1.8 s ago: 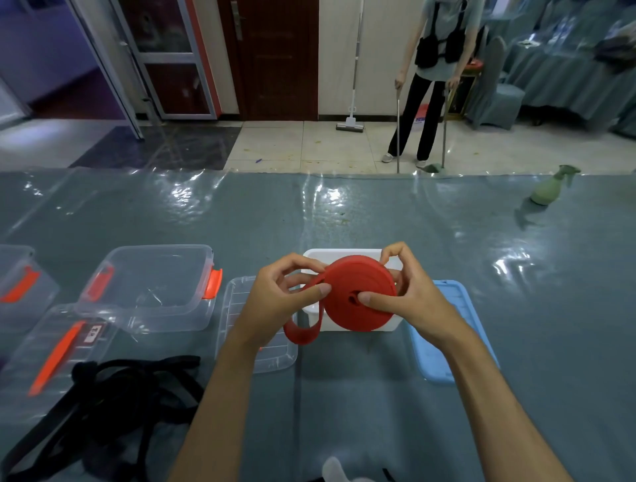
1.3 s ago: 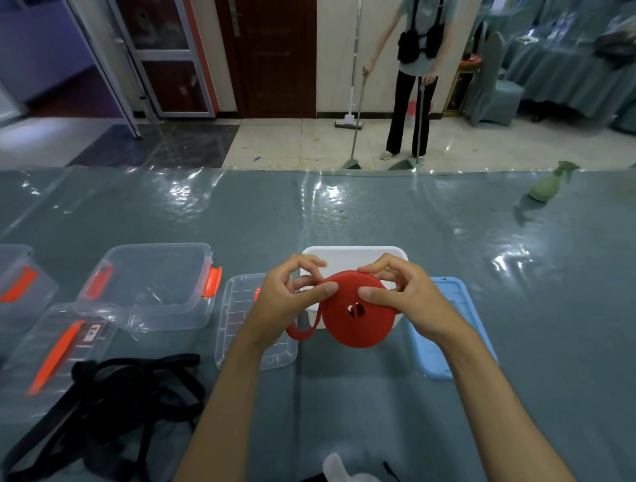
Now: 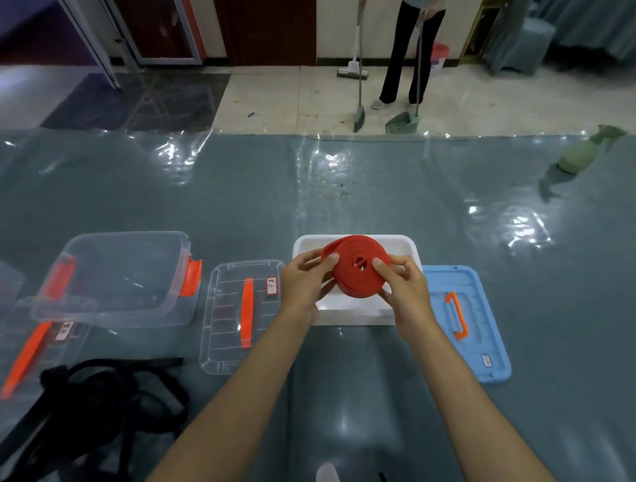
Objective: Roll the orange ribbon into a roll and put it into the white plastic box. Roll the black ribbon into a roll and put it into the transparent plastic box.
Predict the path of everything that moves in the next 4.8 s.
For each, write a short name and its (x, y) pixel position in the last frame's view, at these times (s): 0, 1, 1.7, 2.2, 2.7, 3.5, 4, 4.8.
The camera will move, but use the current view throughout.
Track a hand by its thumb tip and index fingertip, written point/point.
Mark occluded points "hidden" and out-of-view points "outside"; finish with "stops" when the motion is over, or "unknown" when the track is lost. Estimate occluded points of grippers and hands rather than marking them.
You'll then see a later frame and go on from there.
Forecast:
orange-red ribbon: (358, 265) (353, 282) stops
wide black ribbon: (84, 417) (84, 417) (84, 417) (84, 417) (84, 417) (103, 417) (57, 400) (66, 393)
thin black ribbon: hidden hidden hidden (124, 421) (124, 421) (146, 426) (100, 446) (190, 387)
left hand: (338, 255)/(327, 251) (342, 275)/(335, 274) (326, 299)/(328, 289) (251, 446)/(250, 441) (147, 468)/(147, 455) outside outside outside
right hand: (374, 259)/(380, 261) (365, 280)/(365, 285) (384, 314)/(381, 303) (350, 414)/(353, 398) (239, 406)/(246, 392) (127, 416)/(136, 406) (8, 414)/outside (136, 388)/(157, 355)

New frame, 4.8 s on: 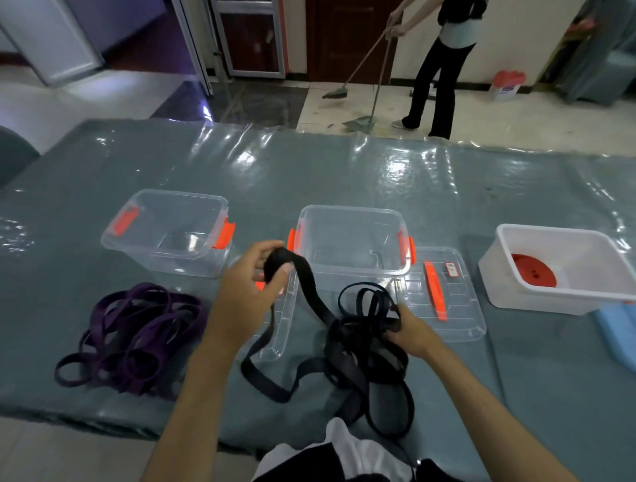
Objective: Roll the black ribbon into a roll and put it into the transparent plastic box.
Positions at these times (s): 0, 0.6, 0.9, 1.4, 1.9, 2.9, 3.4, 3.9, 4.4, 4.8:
wide black ribbon: (318, 333) (326, 334) (332, 325) (332, 320) (340, 323) (345, 299) (351, 278) (350, 285) (355, 285) (352, 276)
left hand: (286, 266)/(288, 248) (345, 288)/(332, 254) (290, 379)/(292, 360) (311, 315)/(298, 297) (337, 309)/(336, 292) (360, 276)/(360, 246) (363, 252)/(355, 237) (367, 279)/(359, 259) (360, 292)/(356, 268) (351, 277)/(342, 265)
right hand: (386, 335)/(391, 311) (335, 286)/(332, 268) (362, 274)/(366, 268) (359, 299)/(351, 284) (332, 314)/(337, 275) (372, 256)/(372, 247) (374, 246)/(363, 251) (373, 268)/(357, 267) (368, 285)/(370, 264) (363, 287)/(371, 277)

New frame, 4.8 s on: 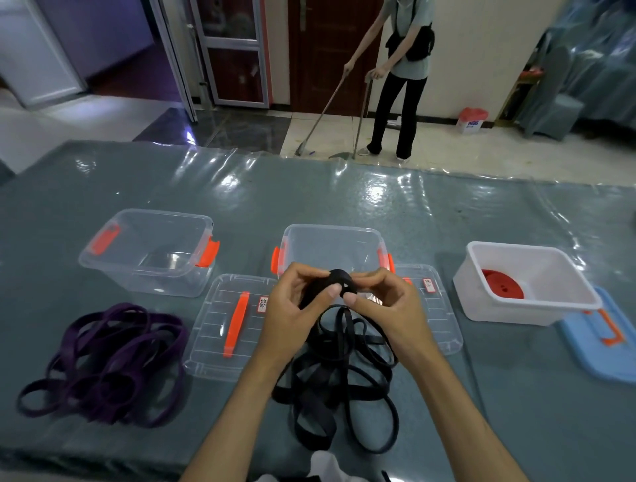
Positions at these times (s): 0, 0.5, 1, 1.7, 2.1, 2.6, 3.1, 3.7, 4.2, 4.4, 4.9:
wide black ribbon: (335, 288) (345, 268) (338, 254) (344, 264) (350, 262) (342, 249) (344, 239) (325, 225) (325, 238) (330, 247) (336, 236)
left hand: (334, 285)/(326, 274) (342, 267)/(341, 252) (338, 260)/(341, 237) (343, 265)/(338, 252) (352, 267)/(338, 248) (341, 251)/(333, 230) (342, 243)/(332, 227) (320, 239)/(311, 219) (319, 241)/(312, 224) (324, 251)/(318, 242) (327, 235)/(319, 221)
right hand: (346, 295)/(354, 286) (354, 262)/(349, 251) (351, 251)/(348, 233) (350, 269)/(358, 255) (357, 259)/(363, 246) (347, 243)/(358, 241) (351, 233)/(362, 232) (334, 226)/(337, 211) (331, 238)/(339, 233) (330, 245)/(339, 233) (345, 236)/(355, 224)

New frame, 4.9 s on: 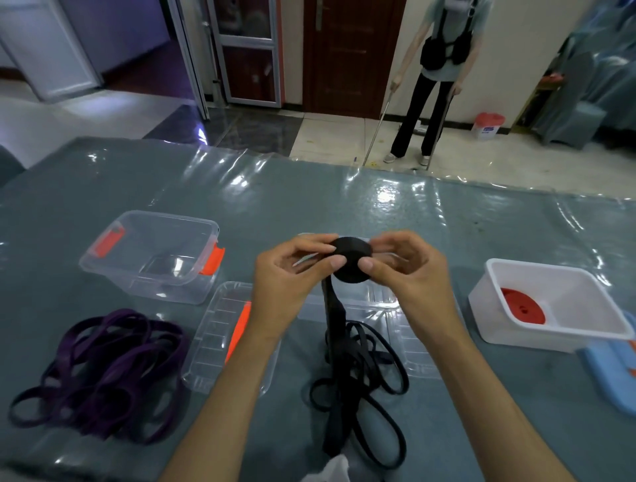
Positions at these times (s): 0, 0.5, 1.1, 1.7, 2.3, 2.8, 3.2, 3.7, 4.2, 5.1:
wide black ribbon: (351, 259) (355, 261) (341, 262) (355, 258) (357, 261) (358, 258) (358, 256) (357, 274) (362, 266) (367, 258)
left hand: (341, 258)/(333, 242) (342, 277)/(337, 256) (336, 266)/(335, 240) (342, 260)/(340, 231) (346, 267)/(338, 243) (345, 267)/(340, 242) (345, 262)/(342, 233) (349, 269)/(339, 249) (347, 270)/(337, 250) (348, 261)/(340, 235)
right hand: (361, 260)/(372, 247) (363, 257)/(368, 238) (356, 257)/(359, 248) (378, 243)/(379, 227) (373, 255)/(385, 248) (374, 251)/(381, 240) (375, 255)/(385, 249) (373, 261)/(383, 259) (383, 257)/(392, 250) (389, 254)/(395, 239)

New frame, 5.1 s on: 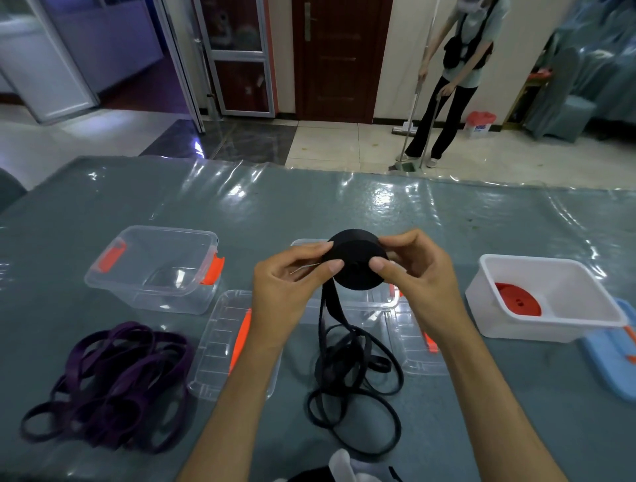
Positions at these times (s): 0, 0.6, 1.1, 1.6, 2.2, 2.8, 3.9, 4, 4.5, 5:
wide black ribbon: (356, 259) (354, 262) (347, 268) (343, 261) (353, 284) (347, 297) (450, 353) (455, 360) (440, 365) (373, 335)
left hand: (338, 263)/(329, 239) (337, 269)/(331, 241) (331, 266)/(319, 251) (317, 262)/(311, 247) (339, 283)/(333, 261) (328, 282)/(327, 271) (415, 356)/(412, 334) (425, 362)/(417, 341) (417, 364)/(408, 345) (348, 325)/(332, 324)
right hand: (375, 254)/(381, 240) (368, 262)/(380, 254) (360, 266)/(376, 254) (357, 265)/(363, 233) (361, 273)/(381, 270) (362, 289)/(366, 267) (470, 346)/(479, 336) (475, 351)/(484, 344) (445, 343)/(447, 334) (377, 320)/(379, 306)

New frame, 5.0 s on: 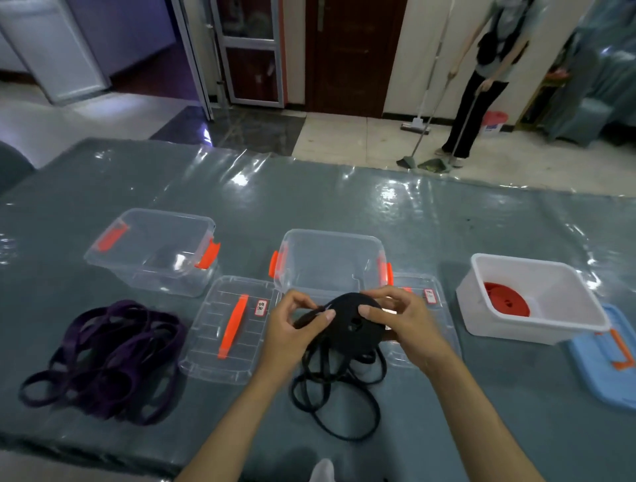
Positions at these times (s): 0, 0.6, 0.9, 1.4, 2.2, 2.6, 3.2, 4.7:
wide black ribbon: (354, 324) (341, 263) (334, 255) (329, 278) (331, 270) (323, 272) stops
thin black ribbon: (338, 383) (338, 383) (338, 383) (338, 383) (338, 383) (338, 383) (338, 372) (323, 350)
left hand: (330, 312)/(315, 311) (315, 260)/(316, 265) (326, 258)/(318, 254) (323, 276)/(318, 273) (321, 269)/(316, 265) (312, 300)/(315, 299) (311, 358)/(304, 355) (308, 278)/(311, 266)
right hand: (357, 309)/(362, 296) (352, 260)/(360, 257) (347, 256)/(354, 258) (336, 285)/(343, 292) (341, 271)/(343, 263) (361, 325)/(357, 320) (341, 381)/(343, 368) (306, 265)/(313, 263)

